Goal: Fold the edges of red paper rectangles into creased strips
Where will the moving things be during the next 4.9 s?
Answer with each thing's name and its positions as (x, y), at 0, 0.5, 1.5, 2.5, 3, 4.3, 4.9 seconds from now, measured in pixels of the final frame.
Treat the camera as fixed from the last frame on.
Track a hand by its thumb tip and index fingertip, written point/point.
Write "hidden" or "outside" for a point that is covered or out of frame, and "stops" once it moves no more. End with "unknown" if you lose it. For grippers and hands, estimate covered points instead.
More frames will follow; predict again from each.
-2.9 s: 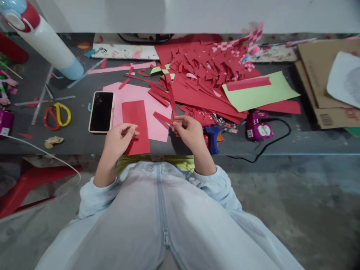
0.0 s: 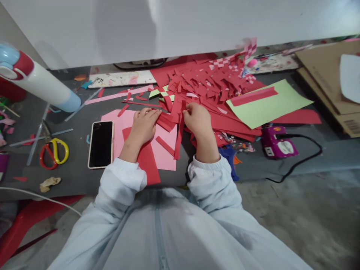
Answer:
long red paper strip: (180, 131) (182, 131) (174, 128) (177, 118) (174, 115) (154, 108) (157, 110)
left hand: (152, 123)/(162, 112) (137, 119)/(143, 105) (146, 118)/(152, 113) (158, 112)/(163, 112) (172, 125)/(169, 129) (158, 110)/(158, 119) (159, 120)/(155, 111)
right hand: (186, 112)/(183, 109) (185, 112)/(182, 109) (176, 115)/(173, 112) (177, 107)/(182, 105) (187, 97)/(192, 99) (160, 118)/(155, 117) (156, 115)/(160, 119)

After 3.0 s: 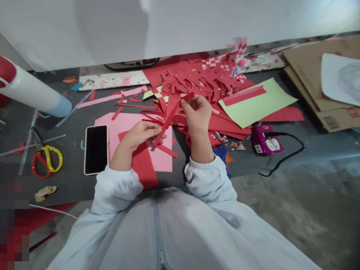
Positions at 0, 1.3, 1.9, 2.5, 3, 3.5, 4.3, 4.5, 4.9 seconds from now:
long red paper strip: (168, 121) (150, 115) (153, 116) (159, 118) (159, 116) stops
left hand: (167, 130)/(164, 133) (153, 115)/(153, 123) (154, 124)/(149, 114) (164, 127)/(160, 128) (162, 123)/(158, 126) (162, 127)/(157, 126) (161, 125)/(154, 124) (160, 125)/(154, 124) (160, 121)/(154, 125)
right hand: (181, 101)/(185, 102) (155, 122)/(149, 120) (150, 120)/(155, 123) (158, 112)/(164, 118) (163, 106)/(165, 119) (156, 117)/(163, 122) (155, 116)/(162, 122) (155, 116)/(160, 121) (156, 113)/(161, 120)

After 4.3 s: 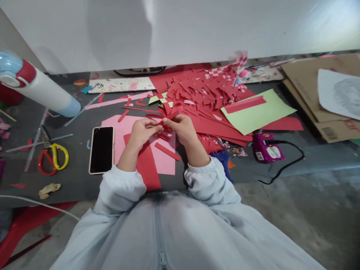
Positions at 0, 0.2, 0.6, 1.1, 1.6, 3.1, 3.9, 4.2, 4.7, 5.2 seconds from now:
long red paper strip: (166, 120) (167, 120) (166, 118) (167, 119) (167, 118) (166, 118) (149, 108) (147, 107) stops
large fringed red paper sheet: (209, 124) (209, 124) (209, 124) (209, 124) (209, 124) (209, 124) (209, 124) (209, 124) (216, 124) (208, 121)
left hand: (167, 128)/(160, 127) (166, 128)/(159, 126) (166, 124)/(160, 128) (165, 124)/(160, 129) (164, 123)/(158, 127) (166, 126)/(161, 133) (141, 117)/(140, 123) stops
right hand: (162, 119)/(167, 125) (161, 119)/(165, 124) (163, 116)/(166, 123) (170, 110)/(175, 122) (174, 108)/(176, 118) (172, 108)/(173, 117) (172, 110)/(173, 119) (181, 125)/(182, 112) (186, 119)/(185, 119) (187, 113)/(191, 110)

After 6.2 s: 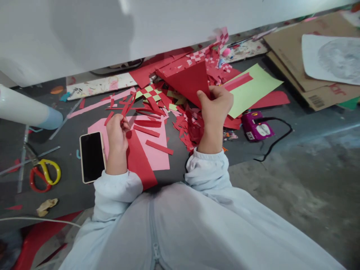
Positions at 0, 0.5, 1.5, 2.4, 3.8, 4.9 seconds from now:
folded red paper strip: (148, 123) (148, 123) (148, 123) (148, 123) (148, 123) (144, 115)
long red paper strip: (128, 105) (128, 105) (96, 104) (92, 105) (96, 106) (97, 105)
large fringed red paper sheet: (194, 84) (192, 90) (197, 115) stops
left hand: (123, 118)/(123, 124) (124, 119)/(124, 124) (93, 113)/(100, 124) (89, 113)/(98, 125) (94, 114)/(100, 124) (92, 112)/(100, 124)
right hand: (199, 93)/(200, 91) (195, 99)/(195, 100) (151, 119)/(150, 118) (149, 119)/(146, 122) (167, 100)/(162, 101) (152, 117)/(150, 120)

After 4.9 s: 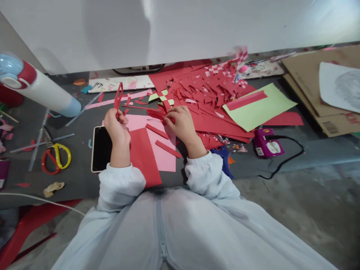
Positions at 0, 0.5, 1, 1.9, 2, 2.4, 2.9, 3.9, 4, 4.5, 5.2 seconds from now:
red paper rectangle: (143, 156) (143, 156) (143, 156) (143, 156) (143, 156) (143, 156) (143, 156) (143, 158) (144, 162) (170, 186) (164, 171)
folded red paper strip: (168, 149) (168, 149) (168, 149) (168, 145) (166, 133) (168, 124) hidden hidden hidden hidden hidden
long red paper strip: (119, 97) (119, 97) (118, 97) (122, 97) (124, 98) (140, 103) (164, 120) hidden hidden hidden hidden
left hand: (113, 104)/(118, 116) (114, 105)/(118, 116) (115, 106)/(119, 116) (117, 105)/(122, 117) (120, 106)/(123, 116) (137, 112)/(138, 117) (164, 131)/(159, 135) (163, 187)/(162, 172) (161, 188)/(162, 177) (155, 218)/(165, 214) (149, 194)/(150, 186)
right hand: (166, 118)/(163, 120) (159, 125)/(164, 125) (160, 125)/(162, 125) (161, 140)/(165, 141) (162, 125)/(169, 129) (179, 109)/(182, 114) (166, 117)/(170, 123) (196, 162)/(198, 159) (200, 171)/(201, 168) (175, 185)/(170, 179) (172, 178)/(170, 178)

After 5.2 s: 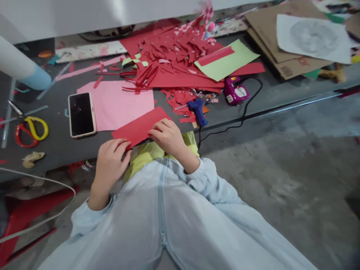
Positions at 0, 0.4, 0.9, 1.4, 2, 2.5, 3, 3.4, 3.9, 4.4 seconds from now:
red paper rectangle: (141, 127) (141, 131) (139, 132) stops
left hand: (129, 150)/(129, 144) (133, 149)/(134, 145) (130, 152)/(133, 144) (129, 156)/(133, 151) (127, 156)/(128, 153) (133, 152)/(132, 147) (128, 153)/(129, 147) (139, 159)/(133, 145) (140, 158)/(134, 144) (135, 159)/(132, 145)
right hand: (149, 133)/(149, 137) (147, 142)/(148, 139) (147, 144)/(148, 140) (148, 146)/(148, 139) (149, 146)/(148, 141) (142, 148)/(142, 143) (138, 142)/(142, 143) stops

